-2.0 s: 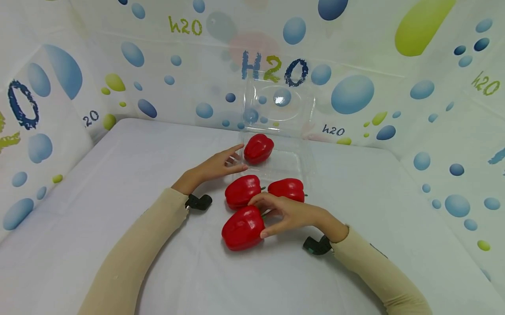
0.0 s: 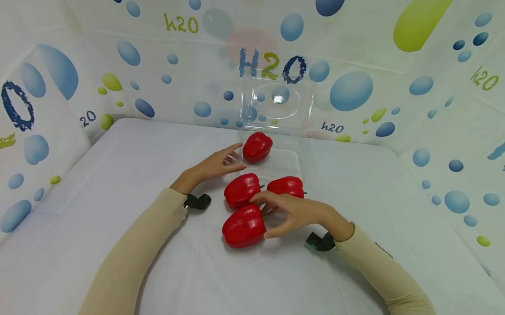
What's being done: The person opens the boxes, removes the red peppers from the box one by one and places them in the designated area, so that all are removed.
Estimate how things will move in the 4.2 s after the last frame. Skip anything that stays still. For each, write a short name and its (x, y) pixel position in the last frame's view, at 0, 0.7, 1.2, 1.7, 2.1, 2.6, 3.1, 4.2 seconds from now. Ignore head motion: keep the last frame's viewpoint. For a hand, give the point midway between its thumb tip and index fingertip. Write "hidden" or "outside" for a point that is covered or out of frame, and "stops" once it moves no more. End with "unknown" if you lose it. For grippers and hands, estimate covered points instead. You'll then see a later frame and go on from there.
right hand: (252, 220) (257, 215) (259, 212) (263, 201) (265, 183) (264, 166) (261, 151) (257, 140)

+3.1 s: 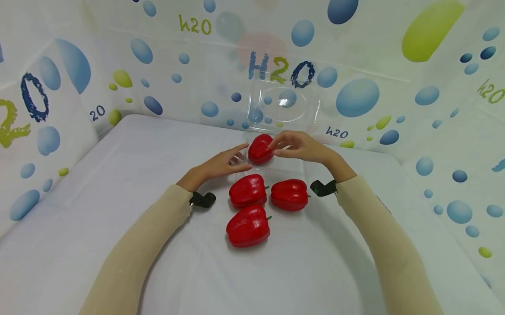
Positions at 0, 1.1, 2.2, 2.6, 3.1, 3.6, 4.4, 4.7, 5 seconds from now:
red bell pepper: (262, 149) (262, 149) (264, 153) (264, 154) (266, 154) (267, 155) (269, 154) stops
right hand: (268, 152) (263, 142) (259, 151) (259, 155) (262, 154) (264, 152) (267, 151) stops

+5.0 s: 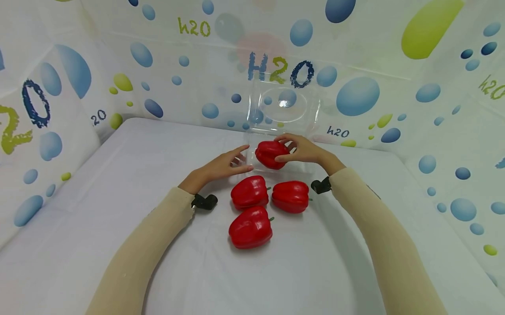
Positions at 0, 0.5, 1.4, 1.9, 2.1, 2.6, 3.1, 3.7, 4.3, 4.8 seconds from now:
red bell pepper: (272, 155) (274, 156) (281, 153) (284, 156) (287, 158) (291, 163) (294, 171) (298, 184) (303, 200) (304, 211)
right hand: (270, 151) (272, 151) (280, 148) (284, 151) (285, 153) (290, 157) (293, 166) (296, 179) (299, 193) (301, 205)

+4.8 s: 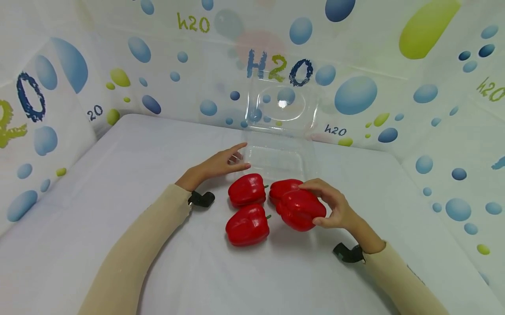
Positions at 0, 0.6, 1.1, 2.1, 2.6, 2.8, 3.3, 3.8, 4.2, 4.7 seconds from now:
red bell pepper: (301, 210) (299, 214) (296, 213) (291, 222) stops
right hand: (298, 203) (296, 209) (293, 211) (286, 222) (285, 223) (286, 222) (286, 221) (288, 220) (289, 218) (293, 211)

